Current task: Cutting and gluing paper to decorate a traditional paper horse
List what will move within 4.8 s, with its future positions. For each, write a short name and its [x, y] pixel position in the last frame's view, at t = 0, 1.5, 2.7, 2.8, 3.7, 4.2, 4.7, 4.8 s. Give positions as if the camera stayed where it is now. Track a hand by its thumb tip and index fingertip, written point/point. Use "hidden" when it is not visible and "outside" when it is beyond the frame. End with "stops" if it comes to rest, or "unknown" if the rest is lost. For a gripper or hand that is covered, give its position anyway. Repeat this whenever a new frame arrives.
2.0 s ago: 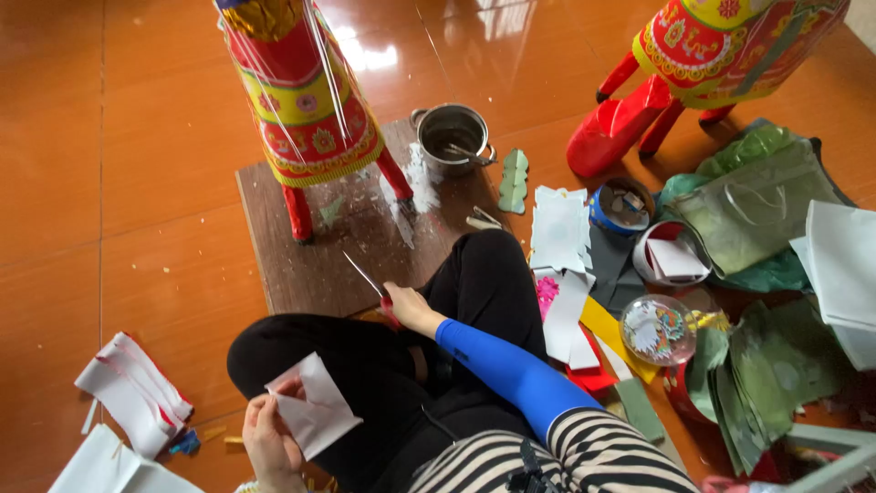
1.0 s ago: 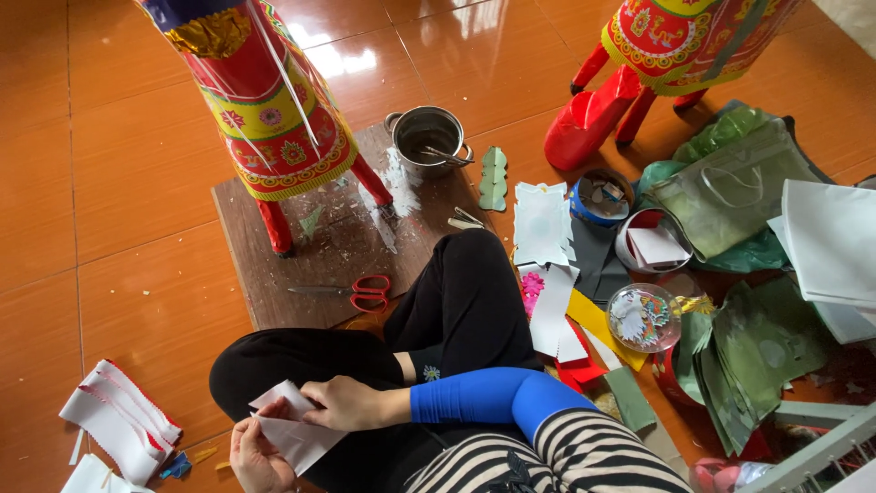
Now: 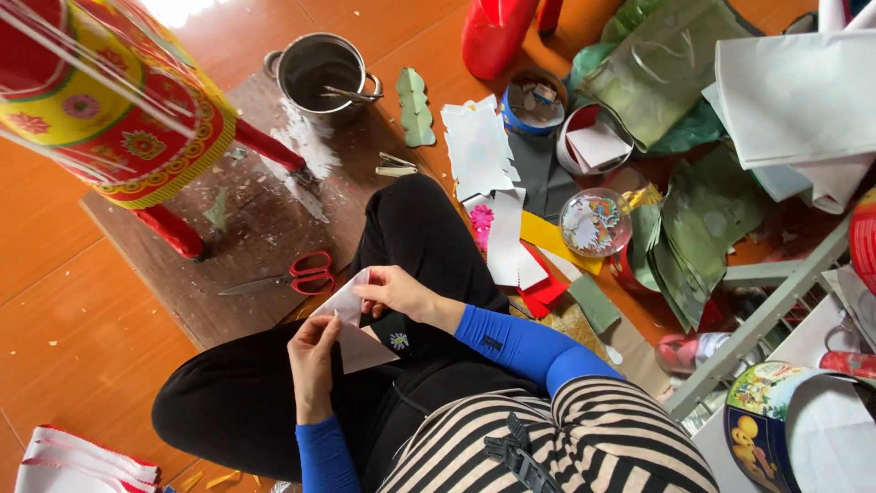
folded red and white paper: [355, 326] [336, 304] stops
left hand: [335, 323]/[338, 323] [316, 290]/[321, 280] [329, 283]/[338, 278] [329, 283]/[338, 279] [336, 289]/[340, 274] stops
right hand: [358, 292]/[356, 293] [361, 319]/[343, 306] [347, 317]/[327, 311] [346, 315]/[326, 309] stops

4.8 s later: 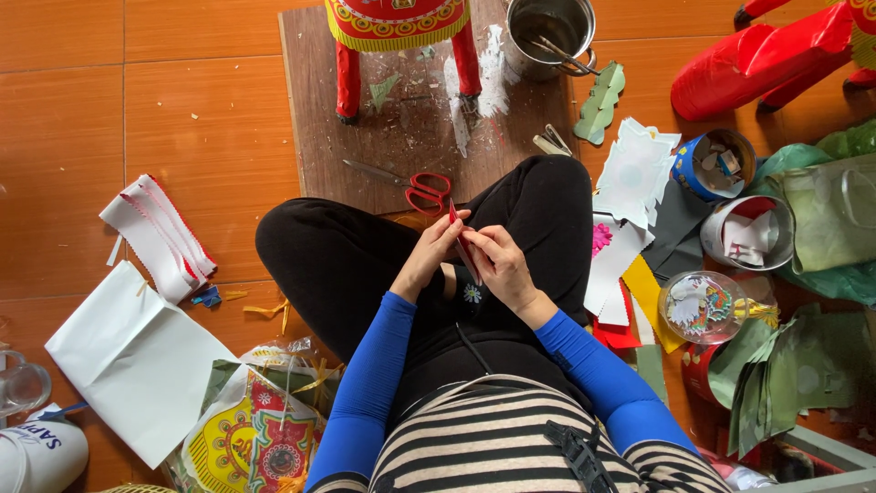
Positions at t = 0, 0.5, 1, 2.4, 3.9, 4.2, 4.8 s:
folded red and white paper: [461, 238] [465, 235] [466, 230] [470, 243] [442, 208] stops
left hand: [461, 221]/[470, 212] [465, 227]/[473, 213] [466, 229]/[476, 215] [457, 234]/[458, 239] [419, 198]/[434, 209] [423, 199]/[437, 210] [422, 200]/[424, 203]
right hand: [469, 243]/[461, 231] [474, 241]/[468, 227] [471, 239]/[477, 220] [498, 245]/[497, 241] [430, 228]/[432, 199] [428, 231]/[444, 194] [452, 224]/[454, 233]

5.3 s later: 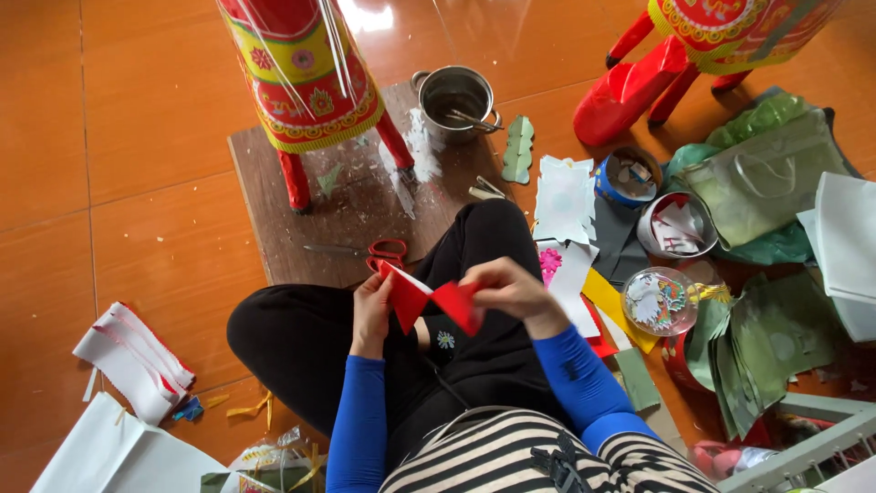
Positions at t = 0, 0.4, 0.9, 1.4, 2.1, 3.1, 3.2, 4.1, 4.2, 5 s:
folded red and white paper: [427, 296] [431, 313] [422, 297] [427, 300] [426, 308] [419, 271] stops
left hand: [392, 271]/[395, 273] [403, 274]/[407, 275] [401, 271]/[416, 279] [415, 282]/[411, 275] [406, 291]/[403, 255] [378, 268]/[409, 266] [392, 271]/[408, 272] [414, 273]/[411, 277] [418, 275]/[413, 277] [421, 272]/[418, 284]
right hand: [471, 298]/[468, 297] [463, 337]/[458, 339] [435, 281]/[436, 285] [452, 261]/[451, 274] [442, 283]/[428, 255] [442, 283]/[438, 274] [438, 281]/[439, 272] [437, 270]/[440, 267] [437, 270]/[442, 266] [442, 261]/[444, 260]

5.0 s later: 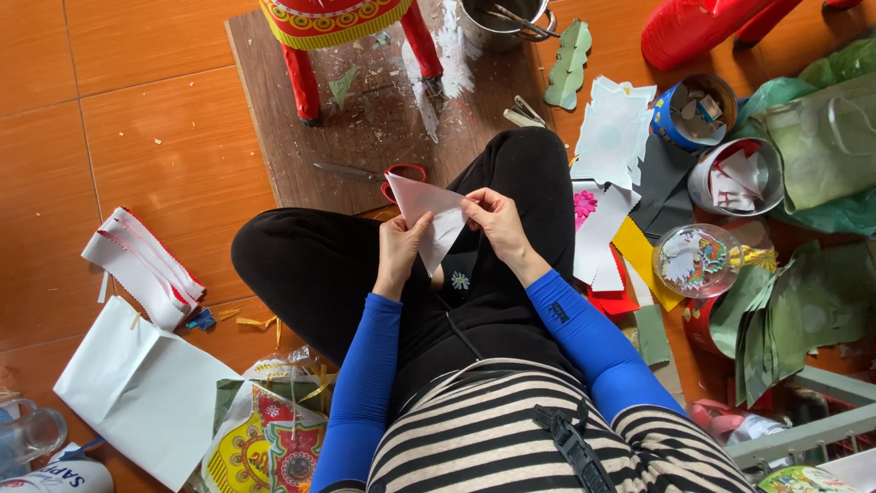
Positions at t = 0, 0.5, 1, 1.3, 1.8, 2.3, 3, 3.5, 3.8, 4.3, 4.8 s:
folded red and white paper: [428, 215] [428, 215] [429, 216] [429, 217] [426, 230] [430, 243] [426, 252] [424, 261] stops
left hand: [435, 214]/[431, 227] [435, 215]/[428, 226] [437, 217]/[430, 223] [438, 218]/[431, 224] [429, 230]/[423, 231] [416, 244]/[425, 228] [416, 225]/[422, 224] [432, 238]/[433, 241] [434, 240]/[434, 242] [433, 240]/[433, 243] [430, 232]/[432, 233]
right hand: [459, 203]/[461, 202] [456, 202]/[459, 202] [456, 201]/[459, 203] [456, 203]/[458, 203] [460, 221]/[457, 215] [465, 220]/[459, 214] [459, 225]/[451, 222] [452, 231]/[443, 230] [449, 234]/[439, 234] [452, 232]/[439, 234] [429, 224]/[431, 221]

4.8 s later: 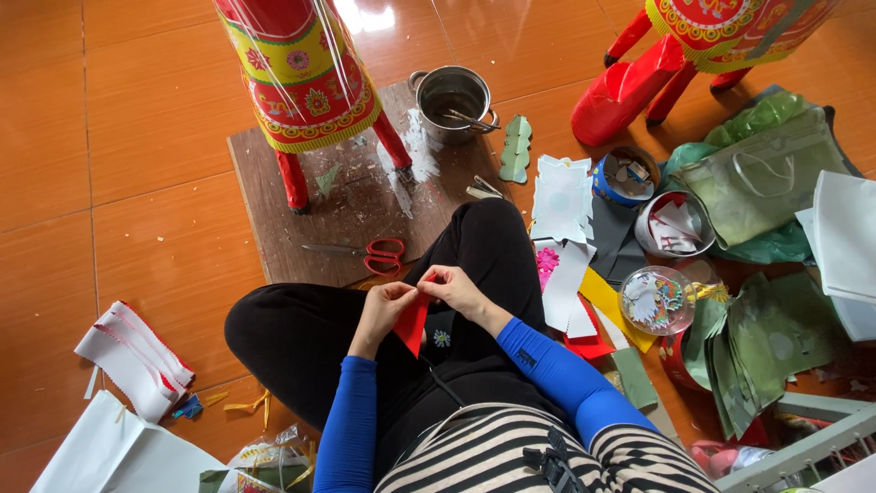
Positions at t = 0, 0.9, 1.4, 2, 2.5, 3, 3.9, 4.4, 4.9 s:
folded red and white paper: [412, 320] [411, 319] [423, 317] [436, 302] [417, 289] [414, 290] [413, 321] [428, 302] [434, 308]
left hand: [417, 294]/[419, 295] [416, 296]/[417, 299] [421, 296]/[425, 297] [416, 295]/[421, 296] [395, 277]/[402, 275] [411, 292]/[413, 281] [417, 292]/[430, 289] [439, 287]/[439, 299] [439, 288]/[442, 306]
right hand: [416, 286]/[418, 284] [441, 262]/[446, 267] [424, 284]/[427, 283] [433, 275]/[439, 274] [434, 271]/[435, 269] [436, 282]/[435, 278] [440, 296]/[431, 298] [427, 279]/[423, 272] [433, 271]/[432, 270]

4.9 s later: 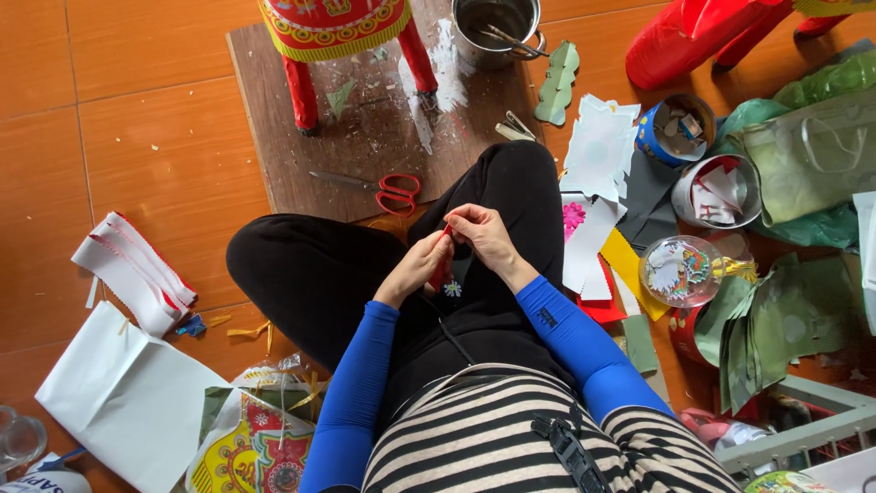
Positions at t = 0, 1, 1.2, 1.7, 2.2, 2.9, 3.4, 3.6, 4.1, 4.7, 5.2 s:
folded red and white paper: [443, 256] [429, 255] [431, 254] [429, 253] [445, 242] [446, 230] [404, 208] [402, 209] [406, 207] stops
left hand: [450, 235]/[452, 254] [430, 226]/[435, 244] [437, 232]/[444, 236] [432, 237]/[430, 238] [432, 248]/[433, 248] [429, 242]/[427, 235] [407, 221]/[404, 219] [405, 221]/[402, 218] [428, 231]/[419, 228] stops
right hand: [445, 217]/[445, 215] [430, 218]/[430, 213] [429, 222]/[430, 225] [429, 221]/[431, 229] [451, 205]/[451, 207] [452, 191]/[452, 194] [417, 236]/[417, 230] [419, 230]/[419, 230] [424, 232]/[424, 234] stops

